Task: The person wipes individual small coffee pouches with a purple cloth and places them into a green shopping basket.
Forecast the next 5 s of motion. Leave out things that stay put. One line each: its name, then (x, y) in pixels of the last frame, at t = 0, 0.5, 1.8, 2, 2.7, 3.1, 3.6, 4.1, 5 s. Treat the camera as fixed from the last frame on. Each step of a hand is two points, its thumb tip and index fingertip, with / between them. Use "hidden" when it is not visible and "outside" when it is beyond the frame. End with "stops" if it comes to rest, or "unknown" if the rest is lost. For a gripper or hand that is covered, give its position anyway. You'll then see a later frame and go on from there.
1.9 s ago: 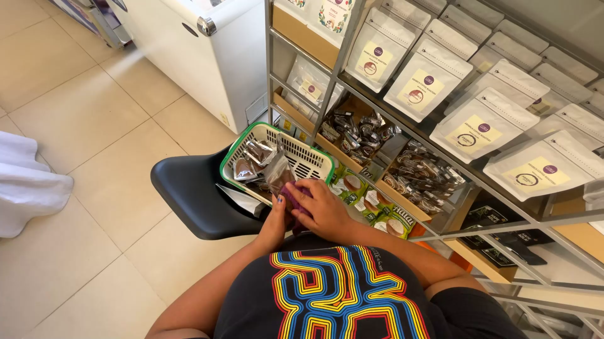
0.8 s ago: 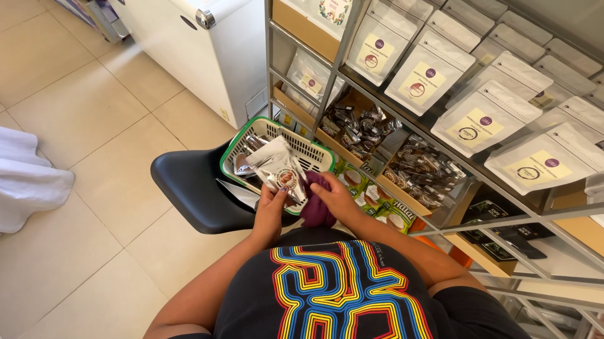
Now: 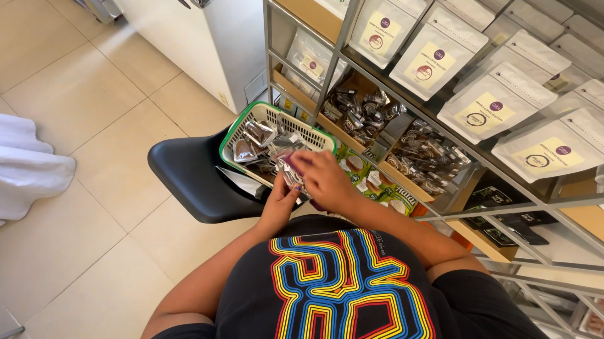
purple cloth: (293, 164) (302, 150) (372, 190) (380, 185) (382, 116) (377, 108) (375, 112) (318, 167) (349, 167)
small silver coffee pouch: (289, 162) (294, 170) (335, 175) (343, 162) (373, 87) hidden hidden hidden hidden
small silver coffee pouch: hidden hidden (295, 169) (295, 169) (295, 169) (295, 169) (295, 169) (307, 160) (324, 132)
left hand: (299, 186)/(293, 164) (300, 190)/(297, 161) (314, 196)/(322, 175) (327, 173)/(339, 156) (363, 156)/(365, 143) (363, 158)/(365, 147) (355, 154)/(358, 144) (309, 163)/(304, 142) (318, 151)/(315, 121)
right hand: (306, 177)/(293, 159) (314, 161)/(303, 139) (353, 171)/(352, 149) (363, 160)/(364, 160) (395, 91)/(398, 90) (383, 75)/(387, 77) (375, 84)/(382, 85) (312, 151)/(310, 146) (339, 137)/(334, 131)

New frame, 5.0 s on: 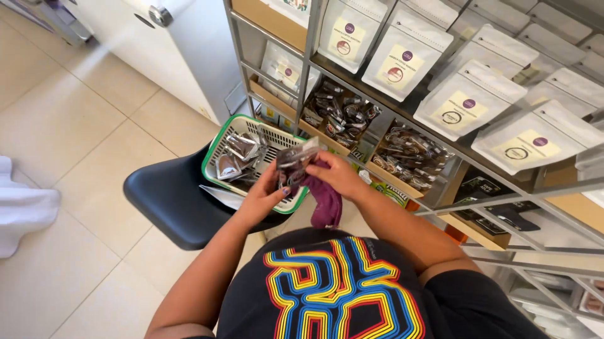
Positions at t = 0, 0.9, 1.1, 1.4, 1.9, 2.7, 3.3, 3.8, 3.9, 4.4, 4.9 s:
purple cloth: (324, 200) (272, 141) (287, 208) (266, 187) (251, 168) (282, 228) (347, 205) (376, 152) (373, 137) (371, 116) (370, 125)
small silver coffee pouch: (296, 162) (267, 165) (267, 155) (255, 151) (242, 144) (268, 144) (319, 174) (369, 126) (371, 111) hidden hidden
left hand: (287, 190)/(281, 158) (272, 195)/(272, 173) (263, 189)/(258, 185) (251, 184)/(246, 153) (238, 188)/(263, 166) (281, 183)/(256, 146) (316, 204)/(317, 172) (344, 191)/(344, 166) (351, 187)/(353, 163) (366, 167)/(365, 148) (364, 169)/(362, 154)
right hand: (309, 170)/(304, 164) (276, 169)/(269, 143) (282, 183)/(273, 161) (265, 211)/(267, 166) (255, 215)/(237, 176) (289, 171)/(262, 176) (332, 177)/(333, 176) (382, 131)/(381, 129) (382, 117)/(381, 116) (381, 95)/(379, 95) (368, 104)/(373, 103)

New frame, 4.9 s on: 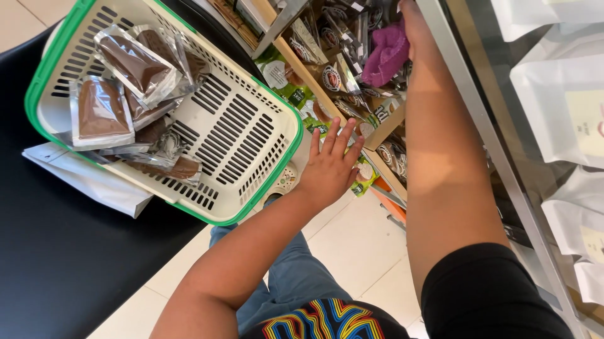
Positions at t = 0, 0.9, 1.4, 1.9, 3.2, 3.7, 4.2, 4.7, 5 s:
purple cloth: (386, 54) (317, 152) (202, 315) hidden outside outside (467, 271) (443, 143) (430, 110)
small silver coffee pouch: (162, 147) (156, 149) (33, 295) outside outside outside (486, 252) (464, 107) (450, 74)
left hand: (356, 170)/(361, 138) (217, 208)/(202, 180) (121, 288)/(132, 223) (217, 336)/(219, 261) outside outside (445, 279)/(478, 243) (384, 140)/(400, 114) (376, 93)/(398, 68)
right hand: (401, 7)/(408, 5) (199, 169)/(193, 163) (196, 259)/(167, 224) unknown

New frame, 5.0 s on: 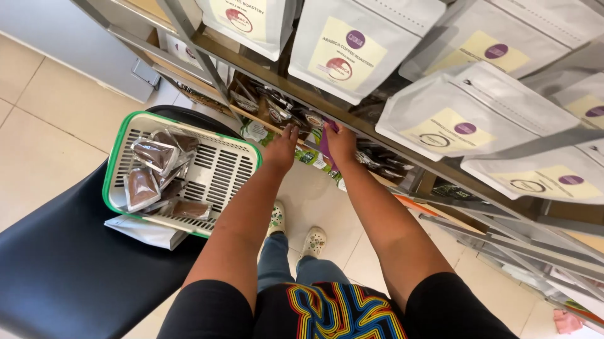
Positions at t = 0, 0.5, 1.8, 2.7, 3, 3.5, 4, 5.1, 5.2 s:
purple cloth: (327, 144) (319, 149) (241, 209) (249, 273) (270, 315) outside outside outside outside
small silver coffee pouch: (315, 121) (302, 124) hidden hidden hidden hidden hidden hidden hidden
small silver coffee pouch: (189, 209) (189, 209) (190, 214) (227, 204) (240, 264) (174, 237) (202, 245) (241, 264) (236, 255)
left hand: (286, 147)/(294, 126) (287, 143)/(293, 136) (204, 221)/(203, 216) (175, 276)/(185, 268) outside/(187, 317) (53, 336)/(69, 315) outside outside/(228, 309) outside/(219, 300)
right hand: (325, 123)/(330, 118) (314, 129)/(318, 124) (211, 227)/(203, 221) (240, 230)/(236, 205) (225, 320)/(224, 281) outside outside outside outside

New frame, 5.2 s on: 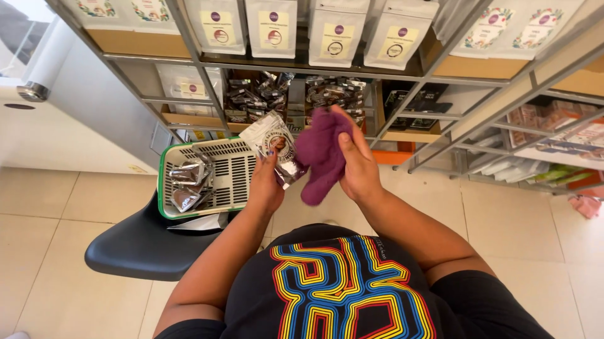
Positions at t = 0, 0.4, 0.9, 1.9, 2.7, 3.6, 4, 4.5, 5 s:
purple cloth: (322, 153) (311, 183) (291, 158) (273, 160) (247, 142) (263, 186) (247, 174) (248, 171) (303, 181)
small silver coffee pouch: (275, 148) (281, 166) (288, 190) (229, 151) (249, 170) (215, 156) (220, 153) (233, 159) (257, 165)
left hand: (270, 152)/(274, 138) (289, 157)/(311, 150) (274, 161)/(288, 149) (247, 164)/(245, 150) (238, 164)/(255, 145) (206, 161)/(212, 149) (216, 163)/(225, 156) (229, 175)/(243, 163) (257, 170)/(255, 161)
right hand: (344, 134)/(334, 110) (325, 145)/(327, 114) (290, 185)/(281, 148) (294, 133)/(288, 130) (248, 181)/(242, 141) (262, 191)/(254, 164) (264, 188)/(246, 172) (256, 197)/(239, 176) (287, 164)/(288, 154)

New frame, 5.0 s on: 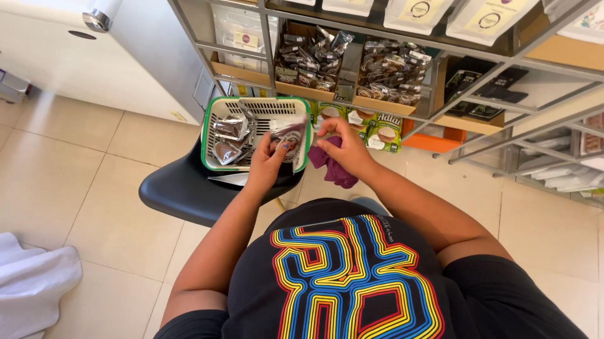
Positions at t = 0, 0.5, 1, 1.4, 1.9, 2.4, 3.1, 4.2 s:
purple cloth: (333, 164) (346, 171) (368, 129) (365, 108) (333, 95) (318, 84) (309, 89) (272, 124)
small silver coffee pouch: (287, 139) (317, 145) (339, 99) (345, 78) (320, 69) (305, 59) (292, 58) hidden
left hand: (286, 145)/(285, 135) (308, 152)/(310, 144) (326, 113)/(323, 98) (321, 92)/(319, 80) (316, 90)/(311, 83) (306, 86)/(305, 76) (302, 85)/(296, 74) (248, 119)/(236, 110)
right hand: (319, 143)/(322, 132) (328, 150)/(320, 140) (356, 103)/(351, 107) (358, 81)/(352, 91) (328, 69)/(326, 77) (312, 60)/(312, 63) (298, 69)/(294, 62) (270, 110)/(266, 109)

